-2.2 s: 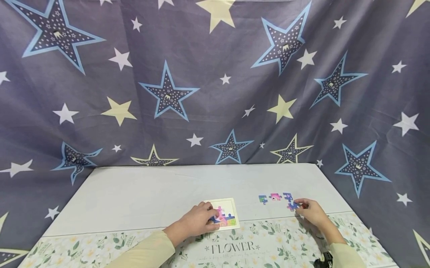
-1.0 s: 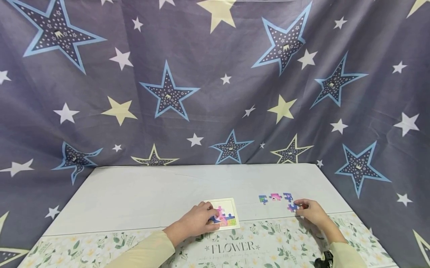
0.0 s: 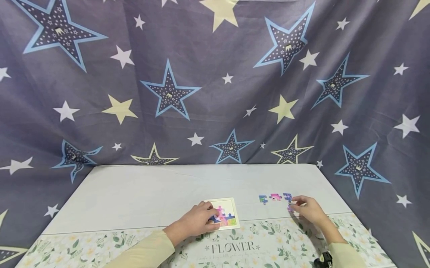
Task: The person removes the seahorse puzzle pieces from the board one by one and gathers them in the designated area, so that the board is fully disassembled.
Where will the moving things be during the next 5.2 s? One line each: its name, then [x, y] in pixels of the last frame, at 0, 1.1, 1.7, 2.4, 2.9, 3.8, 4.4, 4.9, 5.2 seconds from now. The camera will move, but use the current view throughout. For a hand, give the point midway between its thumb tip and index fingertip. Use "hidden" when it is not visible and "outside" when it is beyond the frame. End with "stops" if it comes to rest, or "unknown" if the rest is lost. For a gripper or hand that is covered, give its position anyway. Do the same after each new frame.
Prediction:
right hand: [285, 203] [256, 200] [241, 203] [226, 213] [222, 215] stops

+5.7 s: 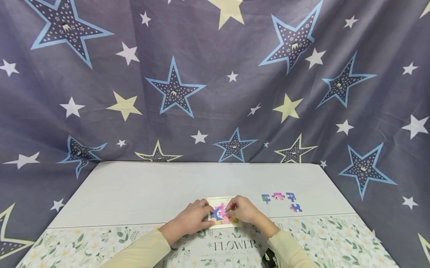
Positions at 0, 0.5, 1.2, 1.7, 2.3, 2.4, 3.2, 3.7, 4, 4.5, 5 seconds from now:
pink puzzle piece: [222, 210] [223, 210] [227, 209] [231, 209] [238, 208] [240, 208] [254, 208] [261, 206] [265, 206] [272, 205] [277, 208]
right hand: [223, 212] [223, 211] [227, 210] [231, 210] [239, 210] [240, 210] [253, 209] [260, 208] [264, 207] [272, 208] [277, 210]

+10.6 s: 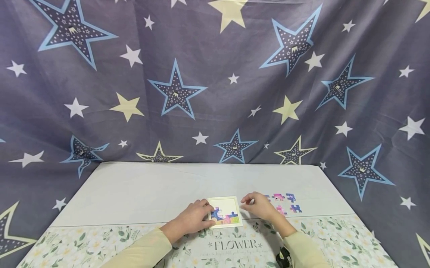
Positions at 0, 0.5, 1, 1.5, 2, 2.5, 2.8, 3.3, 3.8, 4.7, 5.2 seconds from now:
light blue and white puzzle piece: [217, 211] [217, 211] [217, 211] [216, 212] [216, 212] [216, 212] [216, 211] [216, 210] [216, 211] [224, 207] [231, 206]
right hand: [237, 204] [223, 207] [217, 210] [216, 211] [217, 211] [217, 211] [217, 211] [217, 211] [217, 210] [225, 206] [232, 206]

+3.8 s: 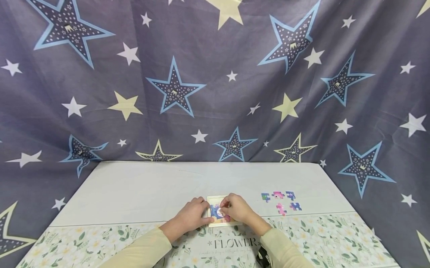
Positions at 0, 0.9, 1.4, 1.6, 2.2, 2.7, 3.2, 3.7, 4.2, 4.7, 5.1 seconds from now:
light blue and white puzzle piece: [216, 210] [223, 205] [231, 205] [234, 205] [242, 205] [248, 206] [254, 206] [259, 206] [263, 206] [266, 207] [268, 207]
right hand: [216, 209] [225, 204] [232, 204] [235, 204] [244, 204] [250, 205] [256, 204] [261, 205] [264, 205] [267, 205] [269, 206]

